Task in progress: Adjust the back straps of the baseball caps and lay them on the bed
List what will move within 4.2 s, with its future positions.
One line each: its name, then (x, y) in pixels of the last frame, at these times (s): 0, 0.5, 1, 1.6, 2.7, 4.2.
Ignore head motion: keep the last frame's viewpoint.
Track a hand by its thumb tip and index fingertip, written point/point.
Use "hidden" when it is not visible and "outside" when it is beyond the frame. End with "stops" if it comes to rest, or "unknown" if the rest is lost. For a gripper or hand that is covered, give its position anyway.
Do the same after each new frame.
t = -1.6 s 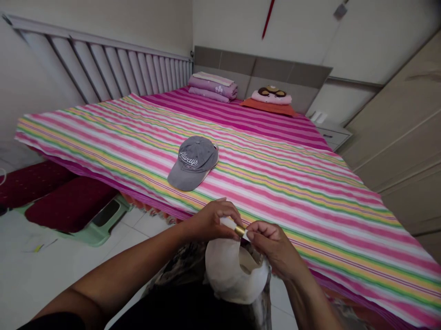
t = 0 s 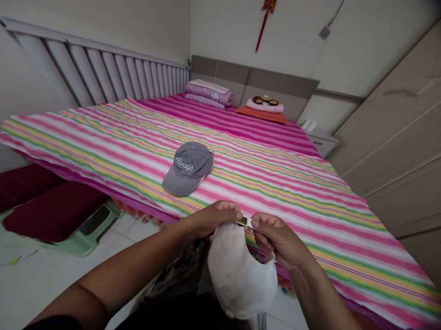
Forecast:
white baseball cap: (240, 273) (240, 270) (239, 267) (233, 265) (238, 265) (234, 266)
left hand: (244, 214)/(238, 219) (246, 217)/(237, 220) (246, 212)/(238, 218) (241, 227)/(239, 218) (239, 222)/(234, 223) (235, 218)/(229, 222)
right hand: (251, 219)/(255, 229) (251, 220)/(255, 229) (248, 220)/(253, 233) (250, 229)/(253, 240) (241, 232)/(240, 227) (255, 236)/(256, 249)

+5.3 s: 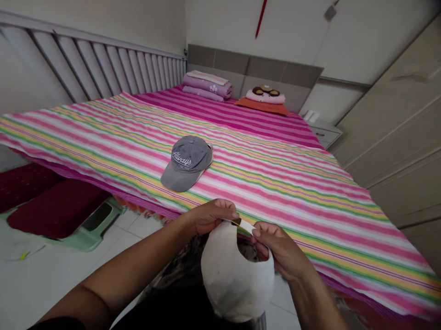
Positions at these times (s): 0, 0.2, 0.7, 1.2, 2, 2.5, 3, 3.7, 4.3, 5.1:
left hand: (239, 216)/(233, 218) (240, 217)/(241, 218) (241, 217)/(238, 226) (239, 216)/(238, 224) (230, 229)/(236, 218) (237, 227)/(237, 226) (239, 226)/(240, 227) (238, 222)/(242, 227) (239, 219)/(240, 228) (237, 238)/(244, 226)
right hand: (252, 228)/(255, 241) (252, 227)/(257, 240) (246, 227)/(252, 239) (244, 222)/(249, 234) (241, 231)/(237, 218) (244, 232)/(238, 222) (246, 227)/(250, 236) (253, 219)/(254, 237) (271, 225)/(267, 248) (258, 234)/(259, 242)

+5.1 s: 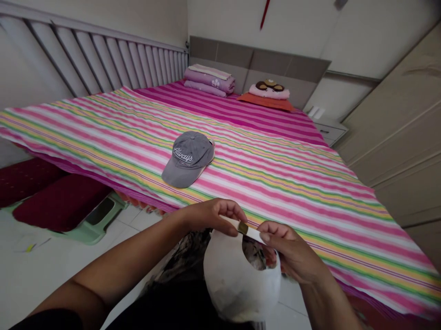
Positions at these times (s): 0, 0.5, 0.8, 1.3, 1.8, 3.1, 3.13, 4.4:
left hand: (238, 235)/(246, 223) (244, 236)/(243, 225) (243, 238)/(246, 225) (244, 238)/(246, 225) (244, 239)/(245, 227) (246, 222)/(240, 229) (246, 222)/(241, 229) (244, 218)/(237, 222)
right hand: (260, 231)/(260, 239) (255, 230)/(258, 239) (254, 230)/(258, 239) (251, 228)/(250, 236) (248, 228)/(250, 236) (257, 229)/(253, 245) (255, 229)/(251, 244) (273, 227)/(279, 244)

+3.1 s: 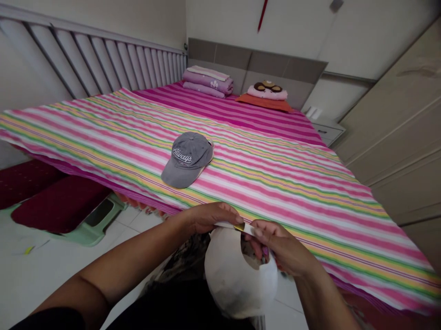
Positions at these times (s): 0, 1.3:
right hand: (253, 228)/(249, 242) (271, 225)/(277, 242)

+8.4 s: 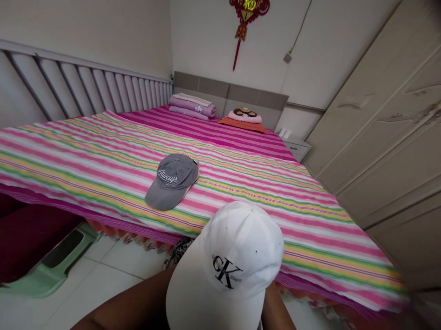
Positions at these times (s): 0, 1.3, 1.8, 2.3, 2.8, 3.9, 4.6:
white baseball cap: hidden (241, 245) (242, 253) (236, 249) (238, 256) (247, 256) (247, 242)

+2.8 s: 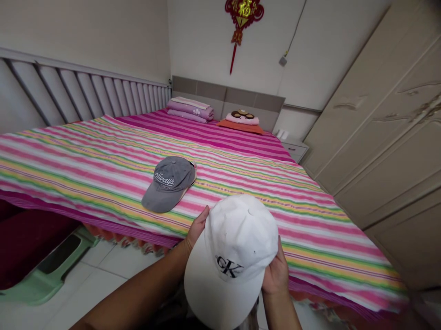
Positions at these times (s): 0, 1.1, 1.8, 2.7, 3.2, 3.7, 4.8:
white baseball cap: (233, 257) (242, 257) (243, 243) (236, 237) (236, 232) (237, 230) (247, 233)
left hand: (209, 208)/(233, 210) (215, 212)/(242, 217) (219, 217)/(240, 228) (214, 209)/(240, 216) (212, 206)/(241, 215) (212, 205)/(242, 213) (229, 209)/(250, 217)
right hand: (275, 233)/(261, 226) (280, 235)/(260, 229) (278, 232)/(257, 224) (276, 225)/(258, 216) (272, 233)/(251, 227) (264, 241)/(251, 236) (273, 243)/(260, 238)

